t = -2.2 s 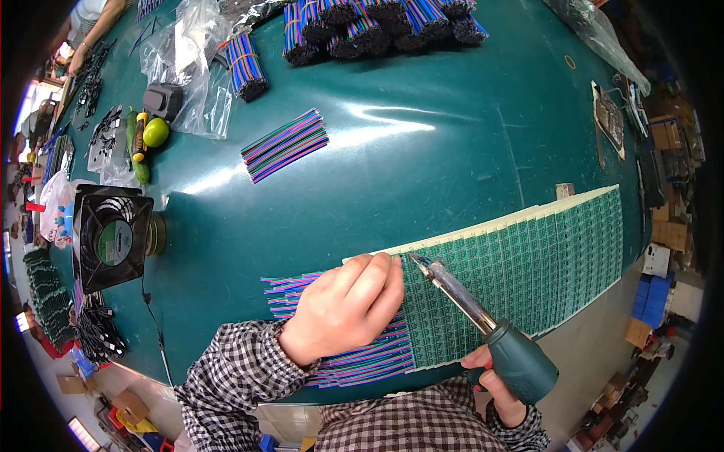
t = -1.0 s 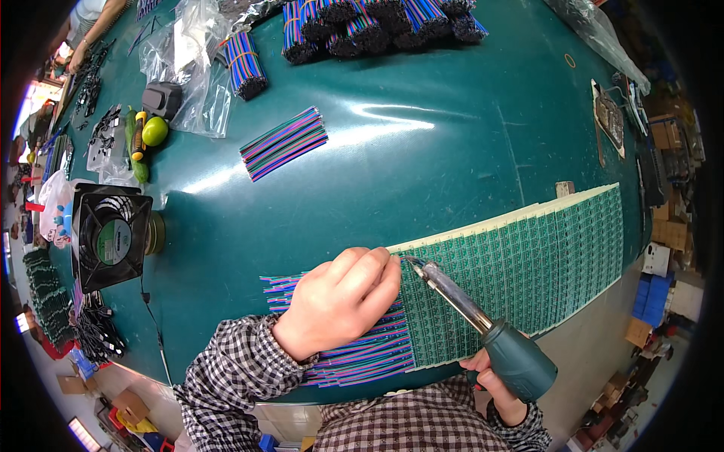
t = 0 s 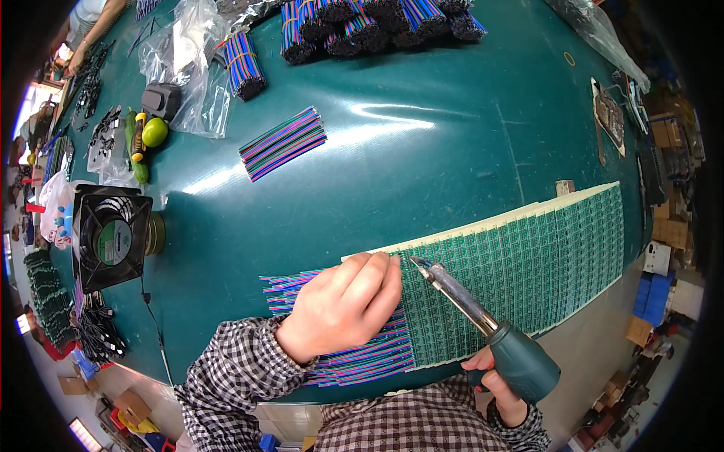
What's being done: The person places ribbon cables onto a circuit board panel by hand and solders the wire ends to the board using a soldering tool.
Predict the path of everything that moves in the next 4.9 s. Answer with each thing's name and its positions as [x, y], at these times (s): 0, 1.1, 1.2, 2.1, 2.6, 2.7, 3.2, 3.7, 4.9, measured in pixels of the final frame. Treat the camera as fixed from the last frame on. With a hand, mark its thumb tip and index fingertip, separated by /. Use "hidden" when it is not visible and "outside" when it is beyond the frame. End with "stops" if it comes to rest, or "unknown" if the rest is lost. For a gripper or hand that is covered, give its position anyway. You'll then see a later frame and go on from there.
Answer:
teal soldering gun: [505, 344] [498, 344] [501, 344] [544, 316] [545, 314] [545, 315] [547, 318] [539, 328] [507, 342]
multicolored ribbon cable: [308, 275] [314, 273] [313, 274] [325, 272] stops
multicolored ribbon cable: hidden hidden hidden hidden [325, 181] [325, 181] [331, 239] [306, 283] [304, 284]
left hand: [377, 282]/[393, 259] [378, 282]/[394, 259] [378, 283]/[393, 261] [310, 171]/[302, 164] [327, 188]/[316, 180] [325, 189]/[314, 181] [362, 238]/[358, 230] [383, 293]/[400, 266] [381, 292]/[396, 268]
right hand: [484, 373]/[480, 360] [479, 373]/[481, 353] [479, 376]/[479, 358] [538, 340]/[522, 303] [538, 340]/[523, 306] [537, 340]/[523, 306] [533, 349]/[520, 309] [523, 359]/[516, 310] [485, 373]/[482, 358]

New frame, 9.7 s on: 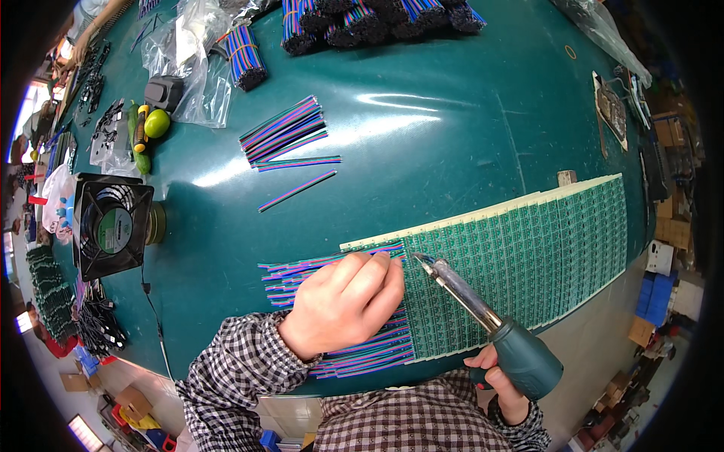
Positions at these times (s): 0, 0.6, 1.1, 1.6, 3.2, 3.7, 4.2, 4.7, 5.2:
teal soldering gun: [509, 338] [509, 341] [503, 340] [500, 341] [501, 340] [514, 341] [547, 320] [551, 309] [542, 316]
multicolored ribbon cable: [297, 191] [297, 191] [297, 191] [297, 191] [297, 191] [297, 191] [297, 191] [308, 185] [306, 285]
left hand: [381, 283]/[394, 263] [383, 283]/[395, 263] [380, 284]/[395, 260] [382, 285]/[397, 260] [385, 284]/[397, 262] [384, 284]/[398, 261] [364, 276]/[382, 258] [303, 193]/[301, 186] [385, 292]/[402, 263]
right hand: [485, 372]/[480, 356] [487, 375]/[480, 352] [479, 374]/[478, 358] [478, 373]/[478, 359] [479, 371]/[477, 362] [486, 373]/[483, 359] [539, 348]/[522, 310] [539, 340]/[522, 303] [528, 353]/[512, 311]

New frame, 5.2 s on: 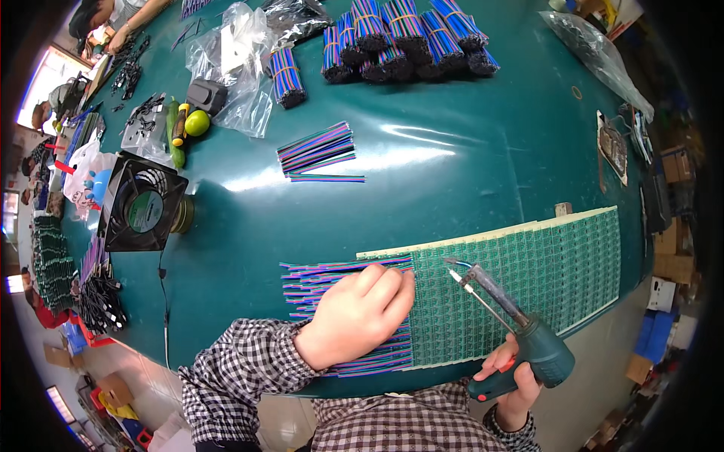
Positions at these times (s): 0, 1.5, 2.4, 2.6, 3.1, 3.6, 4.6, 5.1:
teal soldering gun: [534, 334] [502, 359] [501, 361] stops
right hand: [519, 368]/[506, 331] [476, 385]/[476, 374] [477, 388]/[474, 373] [476, 388]/[475, 374] [474, 387]/[475, 375] [470, 388]/[472, 375] [477, 390]/[475, 372] [470, 390]/[473, 373]

